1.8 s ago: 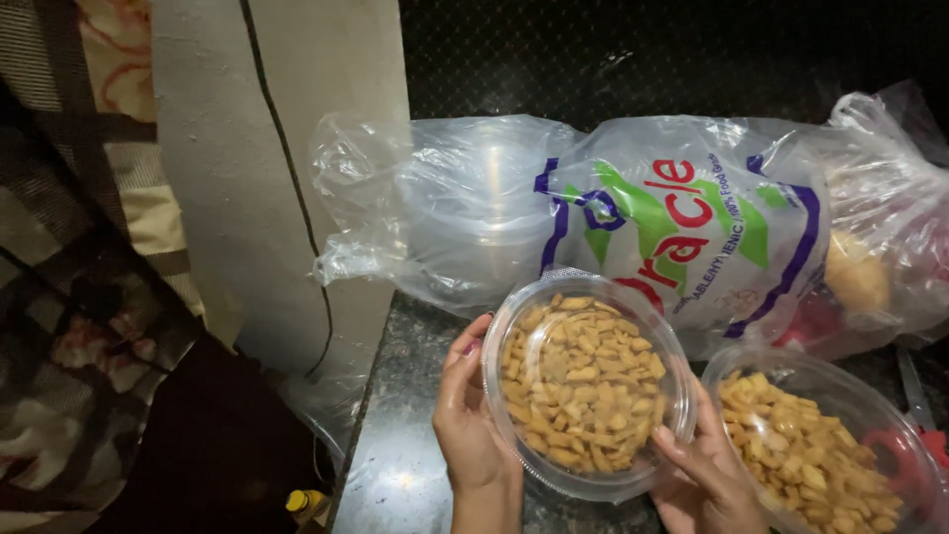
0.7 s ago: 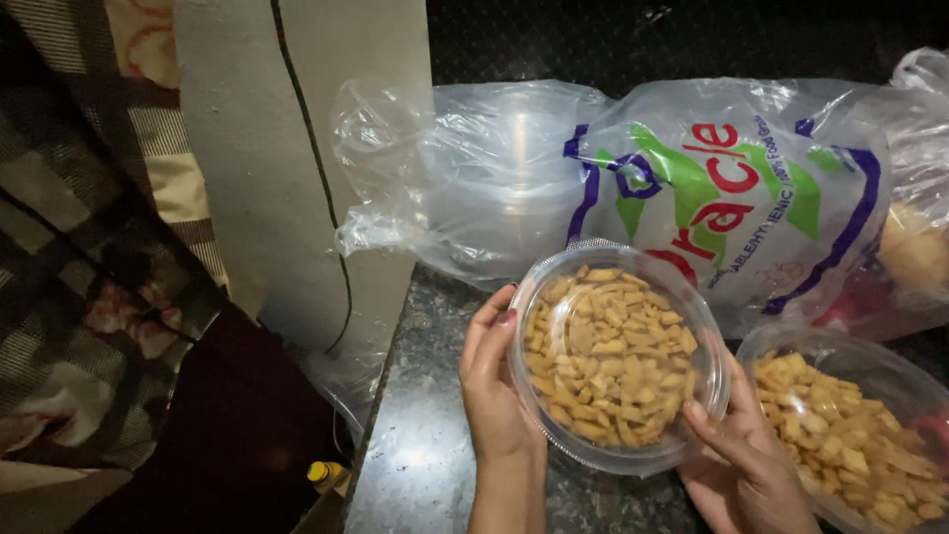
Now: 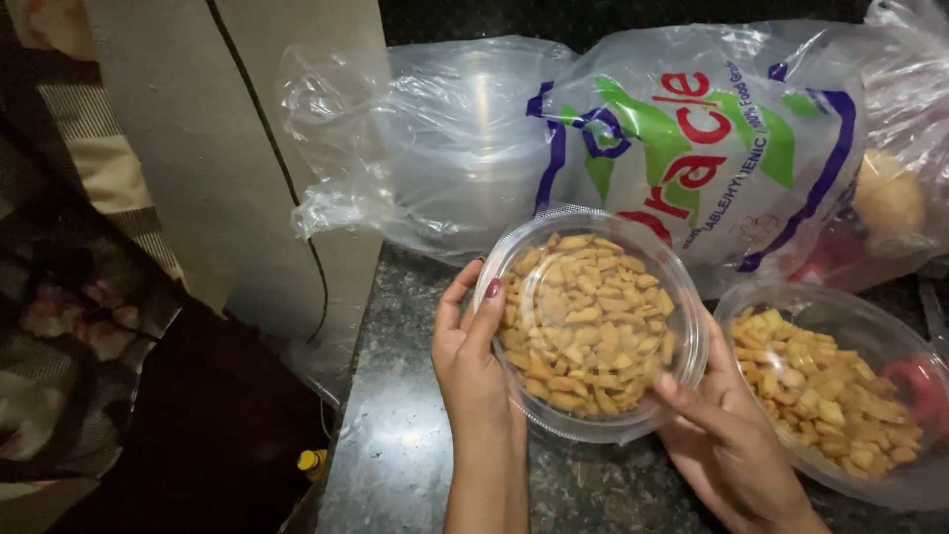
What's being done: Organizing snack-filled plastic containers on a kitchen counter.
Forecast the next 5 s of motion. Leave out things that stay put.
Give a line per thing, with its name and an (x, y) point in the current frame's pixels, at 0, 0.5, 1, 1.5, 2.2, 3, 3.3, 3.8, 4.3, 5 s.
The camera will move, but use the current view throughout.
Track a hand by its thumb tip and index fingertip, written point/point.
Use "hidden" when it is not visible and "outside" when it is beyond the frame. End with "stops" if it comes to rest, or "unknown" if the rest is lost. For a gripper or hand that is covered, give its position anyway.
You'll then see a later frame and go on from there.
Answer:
left hand: (495, 291)/(479, 265) (519, 290)/(482, 264) (500, 286)/(482, 264) (496, 287)/(480, 265) (495, 289)/(481, 266) (498, 290)/(483, 263) (509, 290)/(481, 263) (548, 294)/(479, 259) (546, 296)/(475, 255) (489, 283)/(466, 251)
right hand: (659, 376)/(676, 295) (686, 350)/(674, 292) (688, 347)/(676, 291) (686, 350)/(675, 290) (684, 349)/(676, 293) (681, 353)/(673, 292) (680, 355)/(675, 295) (646, 388)/(673, 302) (649, 386)/(679, 302) (662, 394)/(708, 308)

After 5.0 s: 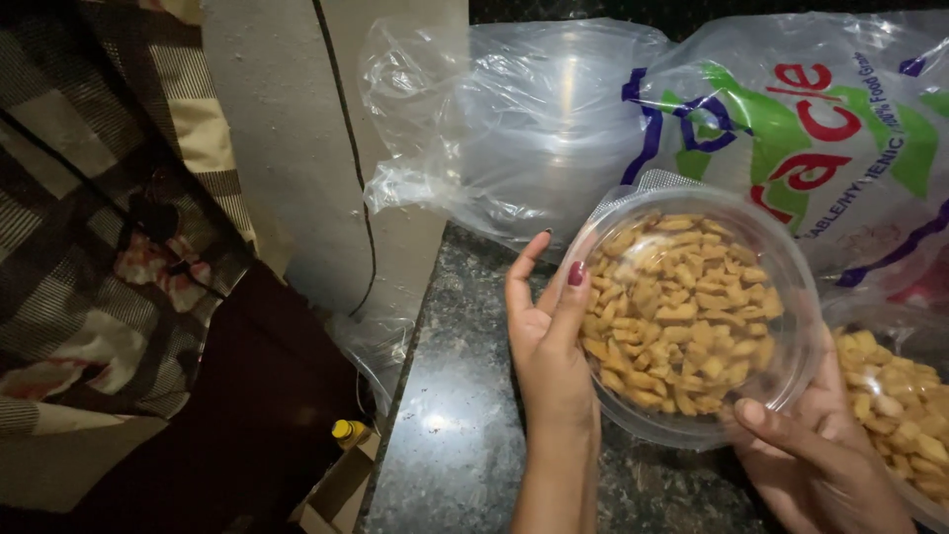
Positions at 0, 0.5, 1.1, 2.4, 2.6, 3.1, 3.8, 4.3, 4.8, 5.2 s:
clear lidded plastic container of snacks: (688, 313) (692, 312) (696, 316) (712, 331) (717, 330) (720, 328) (693, 326) (699, 323) stops
left hand: (577, 270)/(548, 235) (568, 275)/(543, 239) (556, 283)/(555, 255) (554, 271)/(570, 243) (562, 272)/(568, 243) (563, 275)/(570, 239) (559, 283)/(567, 244) (570, 272)/(573, 240) (583, 276)/(577, 242) (583, 274)/(576, 244)
right hand: (742, 407)/(800, 320) (745, 409)/(815, 292) (794, 406)/(795, 294) (817, 378)/(851, 297) (829, 373)/(859, 302) (839, 369)/(858, 303) (814, 371)/(811, 292) (827, 366)/(807, 297) (829, 366)/(808, 293) (828, 367)/(800, 285)

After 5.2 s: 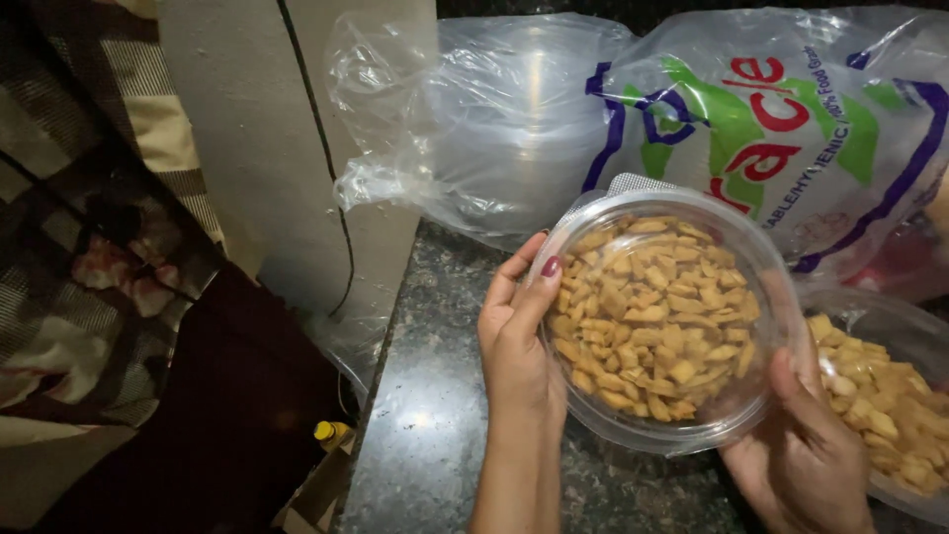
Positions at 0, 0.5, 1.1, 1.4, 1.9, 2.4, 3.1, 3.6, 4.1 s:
clear lidded plastic container of snacks: (664, 317) (664, 317) (666, 323) (664, 324) (653, 326) (642, 333) stops
left hand: (550, 267)/(545, 237) (552, 267)/(545, 239) (550, 270)/(545, 243) (548, 273)/(542, 245) (536, 269)/(537, 251) (527, 277)/(528, 257) stops
right hand: (782, 349)/(757, 271) (785, 344)/(759, 275) (798, 346)/(752, 279) (790, 348)/(747, 290) (770, 345)/(732, 290) (749, 348)/(704, 311) (741, 341)/(700, 295) (743, 344)/(702, 311) (741, 341)/(697, 301)

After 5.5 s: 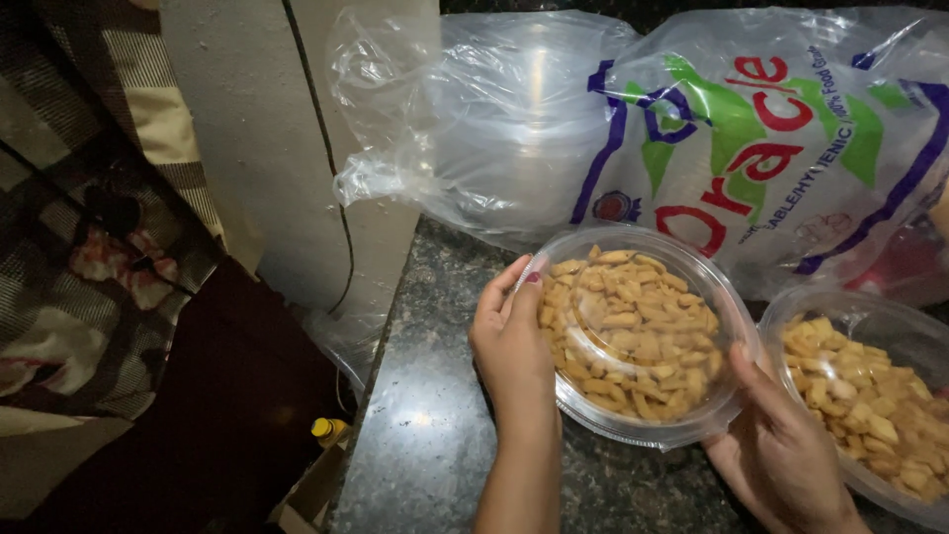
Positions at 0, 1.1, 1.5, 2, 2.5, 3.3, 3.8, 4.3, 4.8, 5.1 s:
left hand: (530, 277)/(530, 257) (562, 284)/(533, 249) (548, 278)/(540, 251) (529, 282)/(538, 253) stops
right hand: (749, 350)/(706, 321) (707, 378)/(712, 299) (709, 376)/(711, 299) (724, 363)/(704, 300) stops

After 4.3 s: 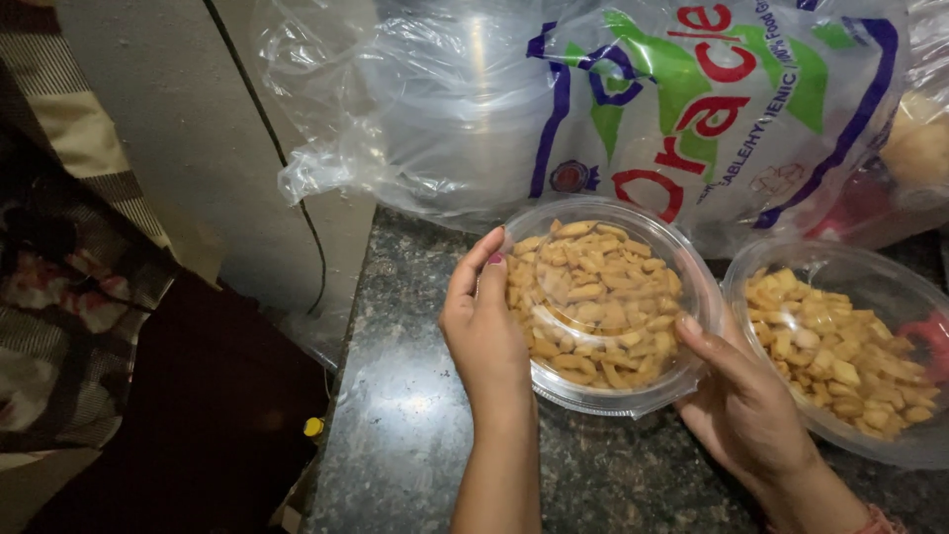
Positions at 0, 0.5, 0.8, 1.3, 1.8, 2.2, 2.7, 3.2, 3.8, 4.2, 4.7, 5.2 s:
left hand: (493, 257)/(501, 230) (494, 259)/(500, 231) (493, 258)/(501, 230) (493, 259)/(501, 231) (494, 260)/(502, 230) (492, 257)/(500, 230) (492, 258)/(500, 232) (491, 260)/(499, 233) (524, 255)/(503, 233) (518, 257)/(502, 233) (496, 260)/(501, 234) (496, 261)/(501, 235)

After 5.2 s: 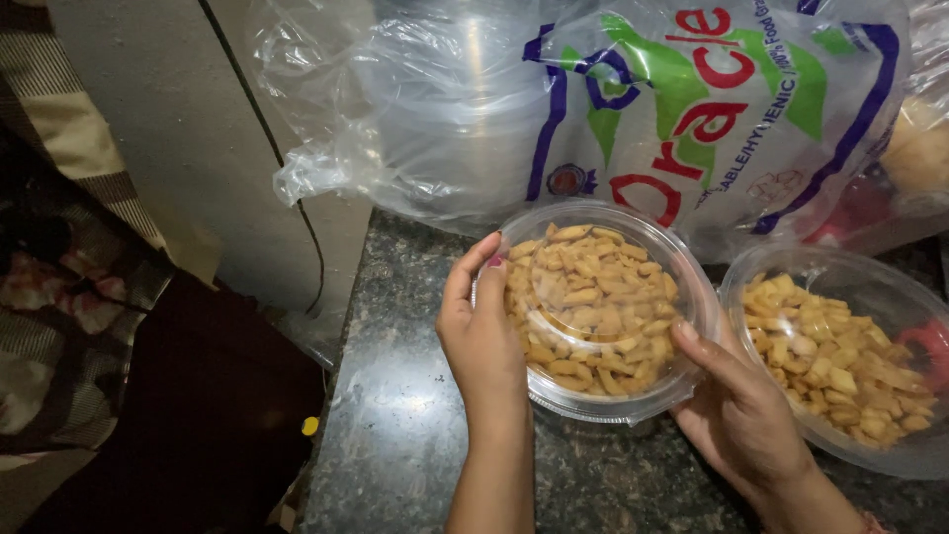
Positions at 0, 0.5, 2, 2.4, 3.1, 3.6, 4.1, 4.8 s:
left hand: (494, 262)/(499, 236) (494, 262)/(500, 237) (496, 262)/(501, 236) (494, 262)/(500, 233) (504, 257)/(499, 231) (523, 265)/(504, 237) (535, 262)/(509, 233) (549, 262)/(518, 232)

